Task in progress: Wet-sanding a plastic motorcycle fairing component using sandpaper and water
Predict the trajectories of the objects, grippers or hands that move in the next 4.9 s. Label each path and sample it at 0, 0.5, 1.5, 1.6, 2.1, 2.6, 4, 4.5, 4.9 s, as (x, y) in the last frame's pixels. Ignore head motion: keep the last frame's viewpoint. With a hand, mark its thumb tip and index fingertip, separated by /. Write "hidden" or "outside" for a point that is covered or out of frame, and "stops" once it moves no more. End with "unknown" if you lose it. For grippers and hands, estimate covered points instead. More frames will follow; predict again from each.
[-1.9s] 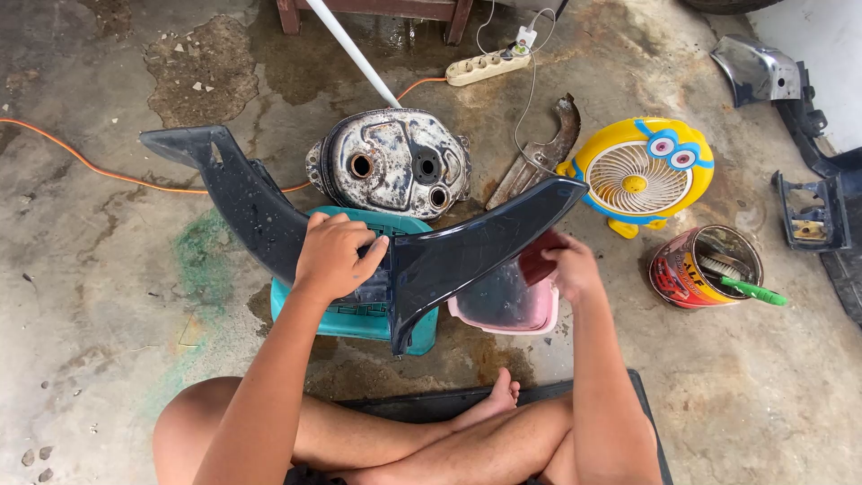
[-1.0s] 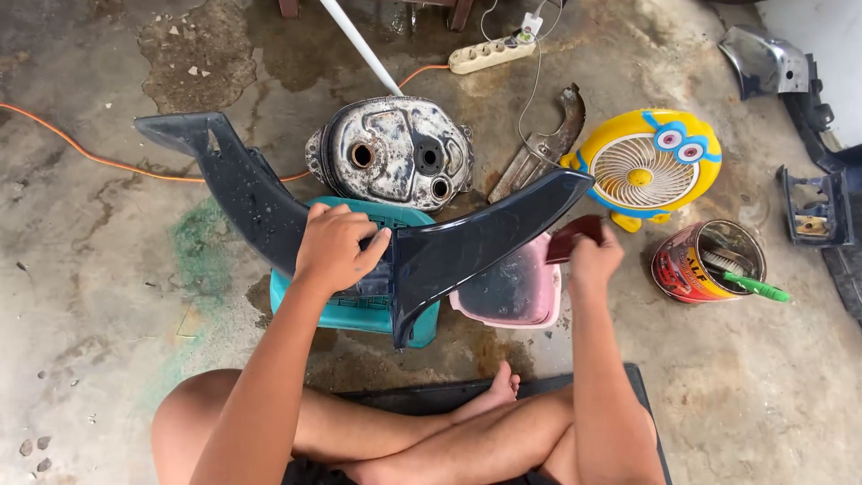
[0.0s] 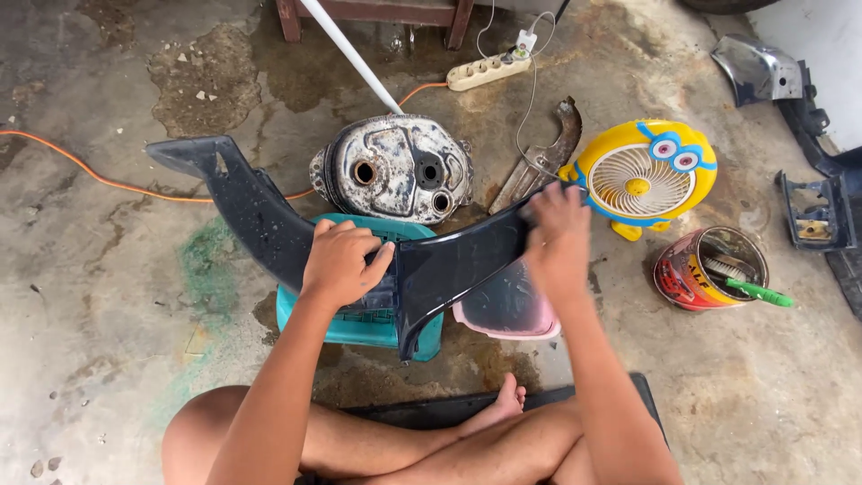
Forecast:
reddish-brown sandpaper: (531, 216) (505, 239) (508, 237) (507, 236) (490, 238) (497, 231) (522, 216) (496, 238) (495, 239)
right hand: (540, 232)/(531, 201) (491, 262)/(487, 224) (486, 255)/(497, 222) (486, 255)/(496, 222) (465, 265)/(478, 222) (485, 256)/(492, 214) (500, 239)/(522, 196) (466, 275)/(487, 221) (458, 286)/(479, 225)

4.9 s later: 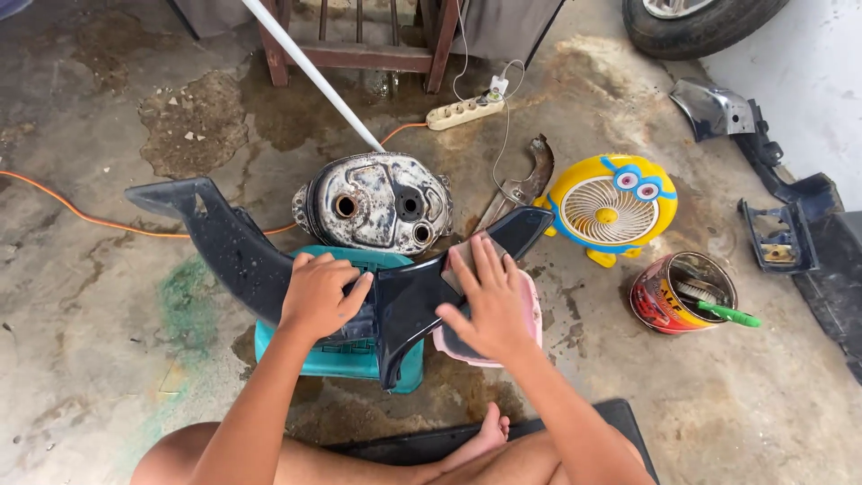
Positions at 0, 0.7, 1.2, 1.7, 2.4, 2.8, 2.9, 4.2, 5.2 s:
reddish-brown sandpaper: (466, 265) (468, 246) (521, 226) (483, 252) (473, 255) (451, 259) (511, 222) (494, 244) (533, 233)
right hand: (431, 312)/(450, 252) (444, 276)/(447, 236) (513, 234)/(519, 209) (462, 284)/(469, 240) (451, 290)/(456, 246) (446, 272)/(446, 244) (500, 235)/(504, 216) (486, 264)/(487, 232) (504, 249)/(526, 221)

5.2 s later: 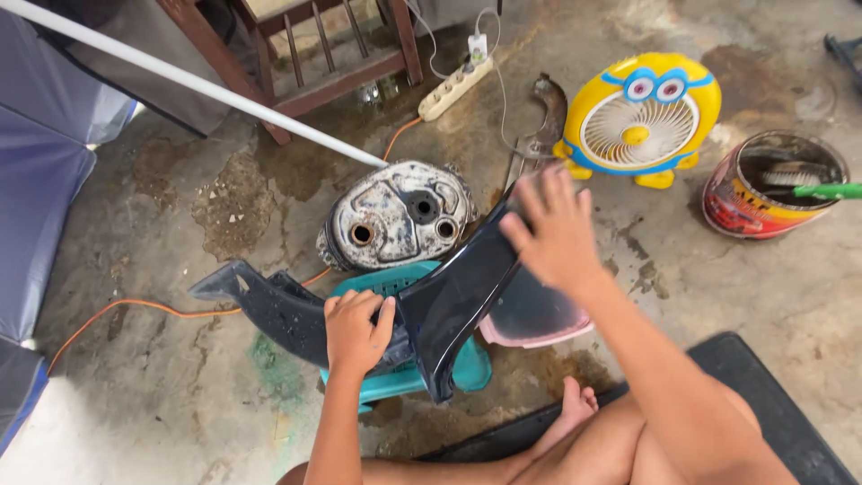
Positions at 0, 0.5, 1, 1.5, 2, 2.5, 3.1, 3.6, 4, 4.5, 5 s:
black plastic motorcycle fairing: (418, 321) (418, 319) (420, 319) (415, 320) (411, 320) (407, 318) (405, 311) (399, 307) (397, 312) (414, 315) (397, 328)
reddish-brown sandpaper: (531, 193) (491, 223) (518, 185) (478, 214) (433, 270) (417, 278) (409, 280) (403, 287) (396, 290) (438, 253) (393, 292)
left hand: (389, 300)/(379, 327) (383, 296)/(377, 329) (388, 295)/(381, 324) (384, 297)/(379, 324) (383, 297)/(380, 323) (381, 294)/(380, 321) (378, 291)/(379, 318) (362, 286)/(375, 297) (360, 287)/(368, 284) (363, 288)/(369, 281) (368, 290)/(372, 282)
right hand: (504, 221)/(521, 182) (457, 263)/(460, 226) (495, 209)/(503, 181) (454, 246)/(458, 218) (405, 329)/(408, 280) (397, 325)/(400, 283) (384, 328)/(403, 273) (377, 331)/(391, 282) (369, 334)/(390, 281) (414, 284)/(425, 248) (368, 357)/(379, 291)

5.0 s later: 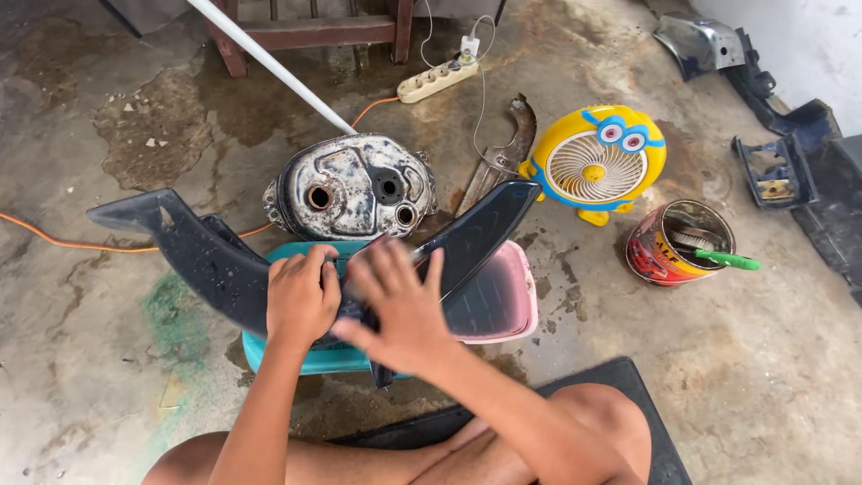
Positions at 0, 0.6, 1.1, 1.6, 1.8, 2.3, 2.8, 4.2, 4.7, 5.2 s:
black plastic motorcycle fairing: (350, 307) (373, 298) stops
reddish-brown sandpaper: (366, 268) (432, 225) (454, 213) (422, 246) (482, 197) (478, 209) (507, 191) (511, 189) (510, 192) (493, 196)
left hand: (326, 261)/(332, 254) (327, 264)/(334, 259) (331, 267)/(336, 262) (326, 267)/(336, 265) (330, 266)/(335, 266) (326, 267)/(335, 268) (328, 268)/(336, 267) (327, 268)/(336, 272) stops
right hand: (329, 331)/(348, 264) (402, 247)/(414, 209) (429, 235)/(441, 202) (395, 284)/(406, 234) (462, 208)/(470, 186) (445, 230)/(459, 201) (488, 190)/(500, 176) (489, 196)/(515, 169) (492, 190)/(504, 175) (472, 196)/(480, 191)

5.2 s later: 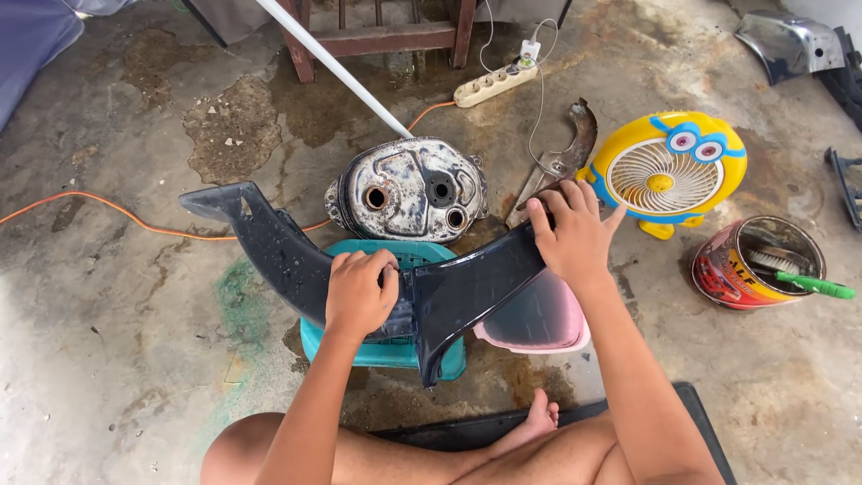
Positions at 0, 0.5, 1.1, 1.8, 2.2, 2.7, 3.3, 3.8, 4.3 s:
black plastic motorcycle fairing: (426, 299) (424, 300) (425, 298) (422, 298) (406, 304) (402, 303) (424, 302) (411, 303) (427, 298)
reddish-brown sandpaper: (555, 205) (499, 241) (471, 255) (476, 249) (411, 272) (416, 269) (451, 256) (426, 270) (591, 204)
left hand: (384, 266)/(392, 273) (384, 264)/(392, 271) (389, 268)/(390, 271) (380, 262)/(389, 263) (376, 263)/(388, 255) (376, 260)/(382, 240) stops
right hand: (533, 203)/(541, 199) (483, 260)/(488, 237) (437, 286)/(468, 246) (452, 263)/(465, 253) (384, 324)/(405, 267) (398, 313)/(412, 265) (436, 277)/(447, 252) (413, 309)/(424, 260) (574, 194)/(585, 198)

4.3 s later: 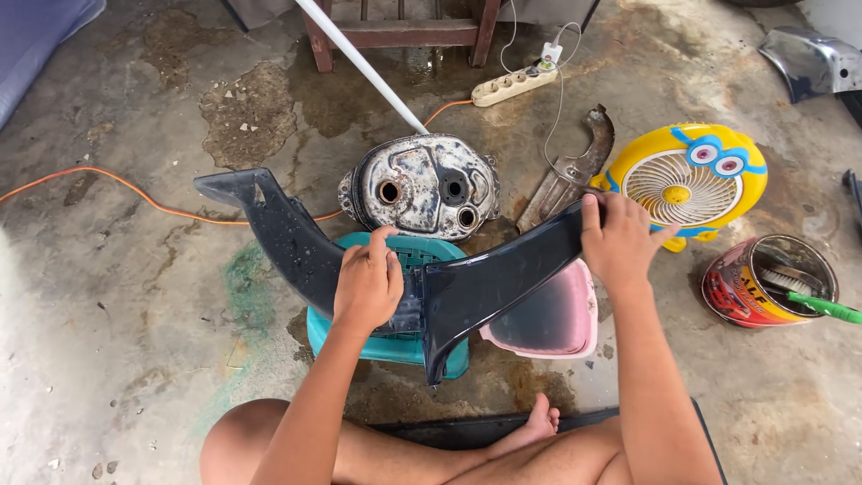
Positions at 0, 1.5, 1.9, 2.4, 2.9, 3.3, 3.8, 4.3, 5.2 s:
black plastic motorcycle fairing: (435, 296) (435, 299) (430, 301) (433, 298) (436, 297) (433, 297) (432, 296) (416, 295) (432, 296)
reddish-brown sandpaper: (605, 210) (567, 223) (460, 259) (503, 247) (526, 228) (521, 239) (474, 248) (432, 263) (458, 249)
left hand: (388, 253)/(394, 230) (392, 257)/(396, 232) (389, 257)/(393, 231) (389, 255)/(393, 230) (392, 256)/(393, 229) (384, 253)/(383, 221) stops
right hand: (588, 199)/(598, 204) (542, 224)/(556, 213) (435, 297)/(461, 264) (478, 266)/(495, 249) (502, 245)/(522, 222) (495, 257)/(508, 236) (452, 281)/(472, 244) (410, 315)/(426, 257) (446, 276)/(461, 246)

